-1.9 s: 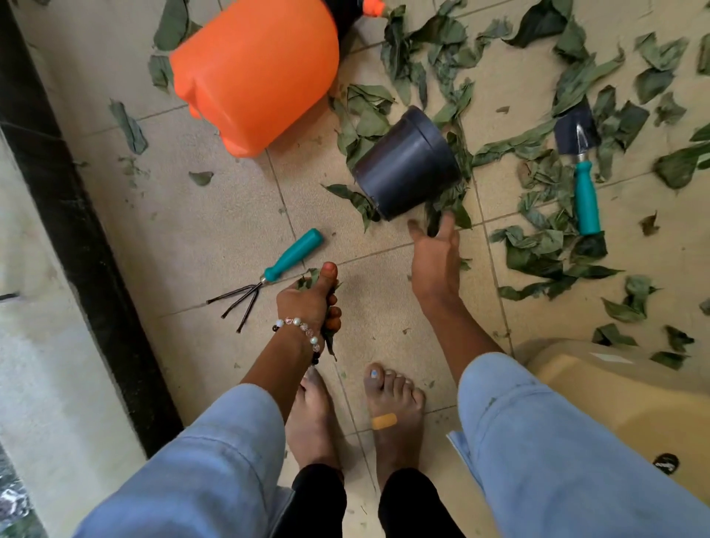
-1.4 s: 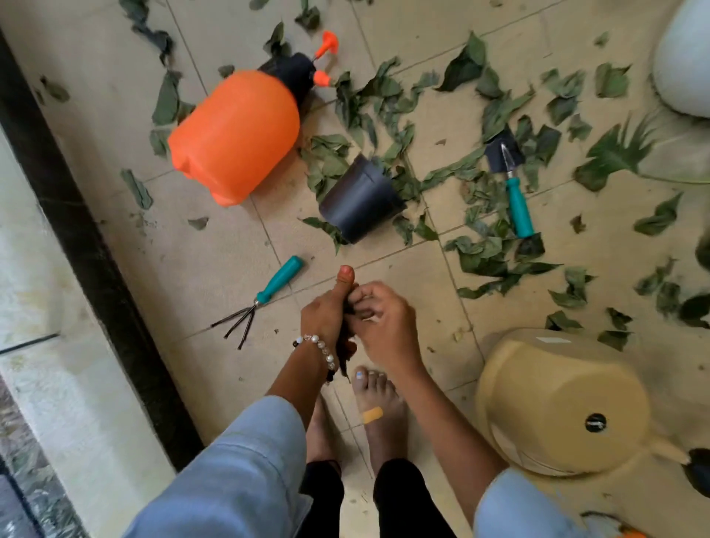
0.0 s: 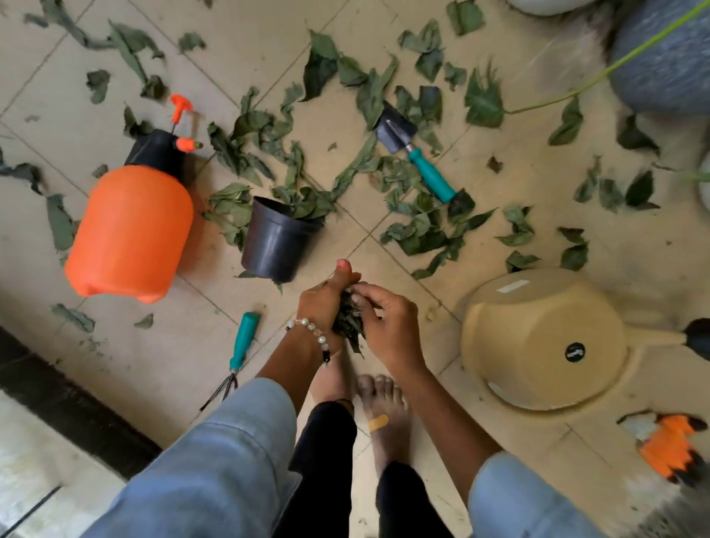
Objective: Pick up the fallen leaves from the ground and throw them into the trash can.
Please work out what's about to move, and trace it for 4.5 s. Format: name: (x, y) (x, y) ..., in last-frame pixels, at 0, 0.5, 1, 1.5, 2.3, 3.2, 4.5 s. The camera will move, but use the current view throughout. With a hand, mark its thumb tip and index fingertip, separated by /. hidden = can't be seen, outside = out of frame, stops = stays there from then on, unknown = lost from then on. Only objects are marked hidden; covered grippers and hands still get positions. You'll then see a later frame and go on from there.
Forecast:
bunch of wilted green leaves: (348, 318) (350, 315) (358, 302) (359, 305) (348, 313) (356, 306) hidden
long narrow green leaf: (439, 258) (439, 258) (472, 240) (452, 258) hidden (432, 302) hidden
left hand: (351, 262)/(363, 281) (373, 265)/(375, 284) (388, 252)/(386, 275) (390, 256)/(389, 276) (367, 262)/(370, 282) (342, 256)/(364, 275) unknown
right hand: (358, 296)/(348, 286) (422, 324)/(431, 309) (438, 250)/(461, 240) (448, 267)/(444, 259) (436, 279)/(454, 263) (432, 298)/(421, 282) unknown

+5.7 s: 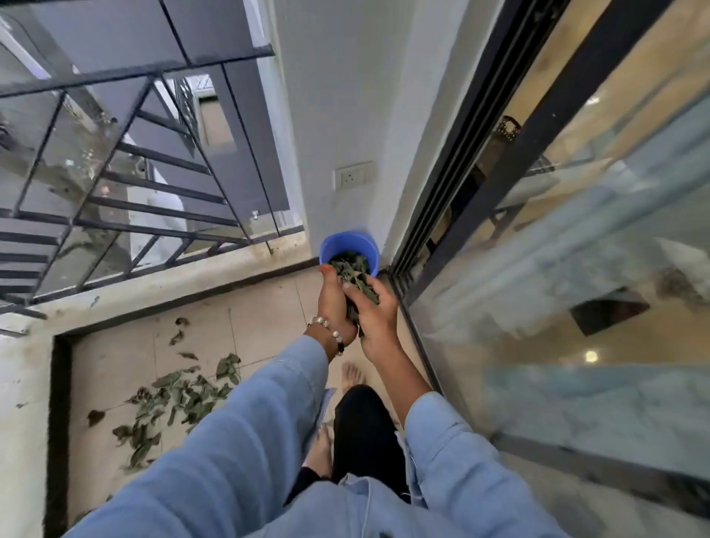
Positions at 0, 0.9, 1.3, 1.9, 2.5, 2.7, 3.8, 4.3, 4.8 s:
bunch of wilted green leaves: (357, 291) (346, 260) (346, 260) (346, 260) hidden hidden hidden hidden hidden
left hand: (324, 257)/(361, 269) (316, 235)/(327, 247) (337, 236)/(337, 241) (404, 330)/(418, 324) outside outside outside unknown
right hand: (345, 282)/(355, 273) (366, 240)/(361, 249) (368, 239)/(363, 249) (437, 378)/(432, 378) outside outside outside unknown

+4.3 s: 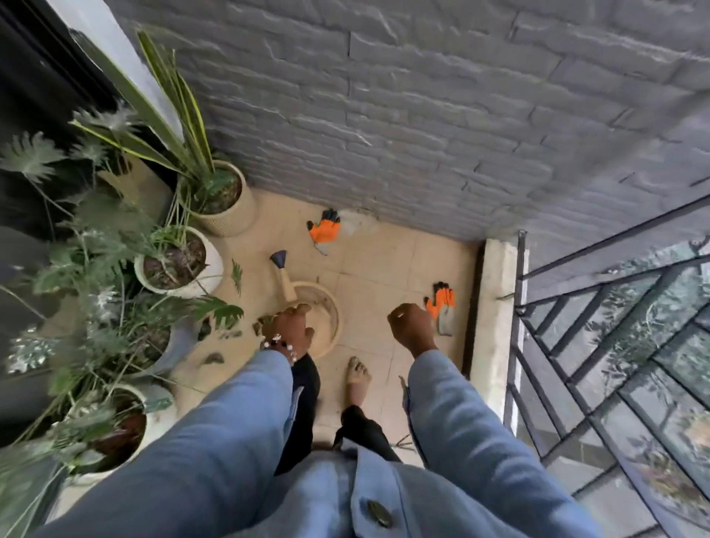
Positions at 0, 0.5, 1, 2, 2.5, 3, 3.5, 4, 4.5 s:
left hand: (310, 330)/(308, 309) (235, 338)/(226, 322) (219, 404)/(207, 402) (271, 374)/(265, 380) (257, 379)/(258, 373) (245, 385)/(257, 377) (242, 383)/(244, 383) (250, 397)/(247, 388) (244, 396)/(240, 388)
right hand: (392, 318)/(393, 321) (313, 289)/(313, 288) (260, 339)/(262, 341) (263, 358)/(262, 359) (259, 336)/(254, 319) (250, 357)/(247, 359) (243, 363)/(239, 371) (232, 324)/(224, 316) (213, 335)/(209, 331)

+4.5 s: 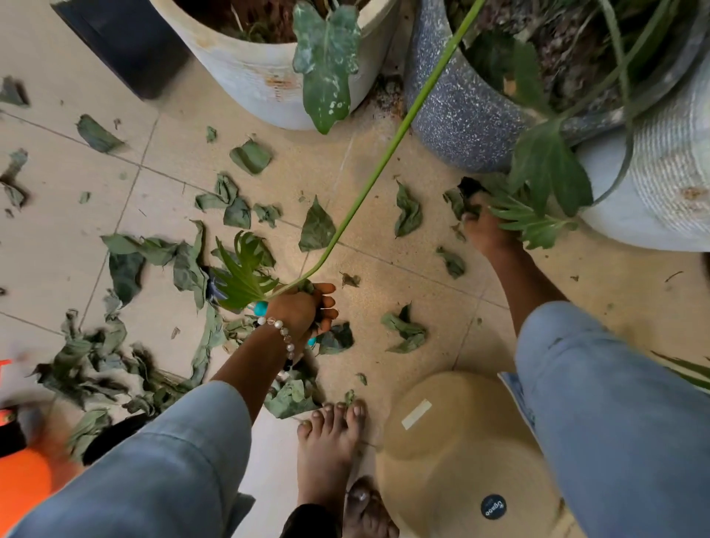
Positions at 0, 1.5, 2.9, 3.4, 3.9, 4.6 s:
bunch of wilted green leaves: (307, 295) (295, 354) (291, 447) (288, 446) (259, 537) (246, 530)
curled green leaf: (406, 329) (406, 329) (389, 325) (329, 353) hidden hidden
left hand: (313, 297)/(334, 294) (324, 402)/(320, 385) (319, 409)/(322, 401) (257, 390)/(281, 406) (227, 465)/(247, 489) (222, 479)/(238, 486)
right hand: (465, 213)/(470, 203) (443, 255)/(438, 252) (396, 339)/(400, 319) (314, 372)/(315, 357) outside (343, 394)/(339, 384)

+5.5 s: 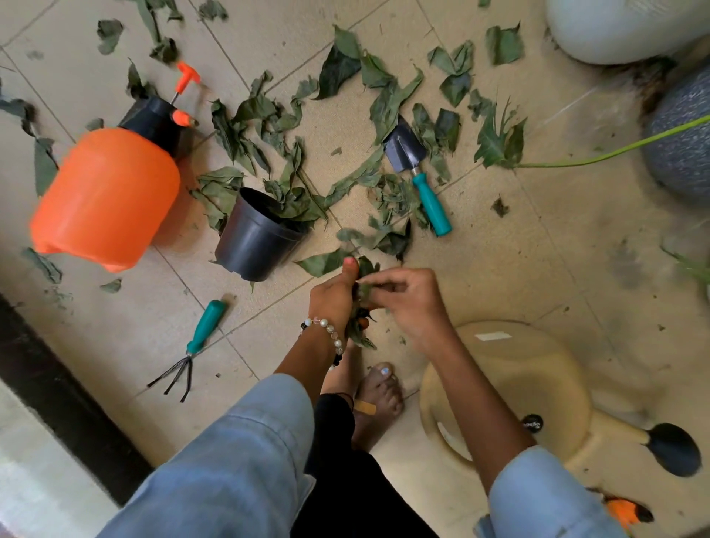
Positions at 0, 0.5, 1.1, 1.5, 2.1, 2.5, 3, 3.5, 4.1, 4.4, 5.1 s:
bunch of wilted green leaves: (359, 311) (307, 329) (297, 319) (304, 330) (320, 311) (318, 303) (305, 293) hidden hidden hidden hidden
left hand: (354, 256)/(370, 284) (294, 298)/(307, 315) (286, 281)/(284, 297) (291, 293)/(295, 290) (317, 284)/(325, 281) (316, 271)/(321, 278) outside/(138, 171) unknown
right hand: (363, 294)/(362, 278) (352, 261)/(347, 257) (328, 277)/(318, 258) (322, 282)/(323, 273) (389, 252)/(401, 223) (385, 249)/(384, 243) unknown

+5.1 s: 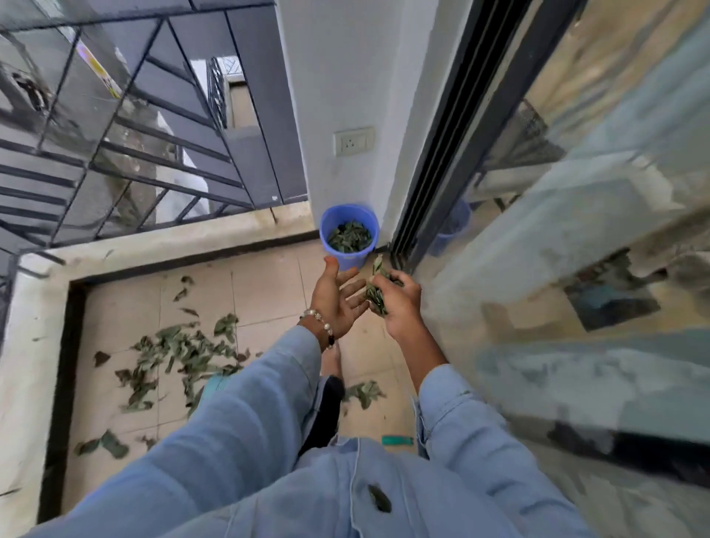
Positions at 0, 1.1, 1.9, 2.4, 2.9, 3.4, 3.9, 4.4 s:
bunch of wilted green leaves: (378, 291) (347, 228) (347, 228) hidden hidden hidden hidden hidden
left hand: (334, 248)/(365, 265) (327, 227)/(331, 226) (288, 230)/(284, 232) (201, 441)/(193, 442) outside outside outside outside
right hand: (370, 275)/(377, 271) (357, 216)/(355, 224) (309, 210)/(316, 218) (200, 375)/(207, 370) outside outside outside outside

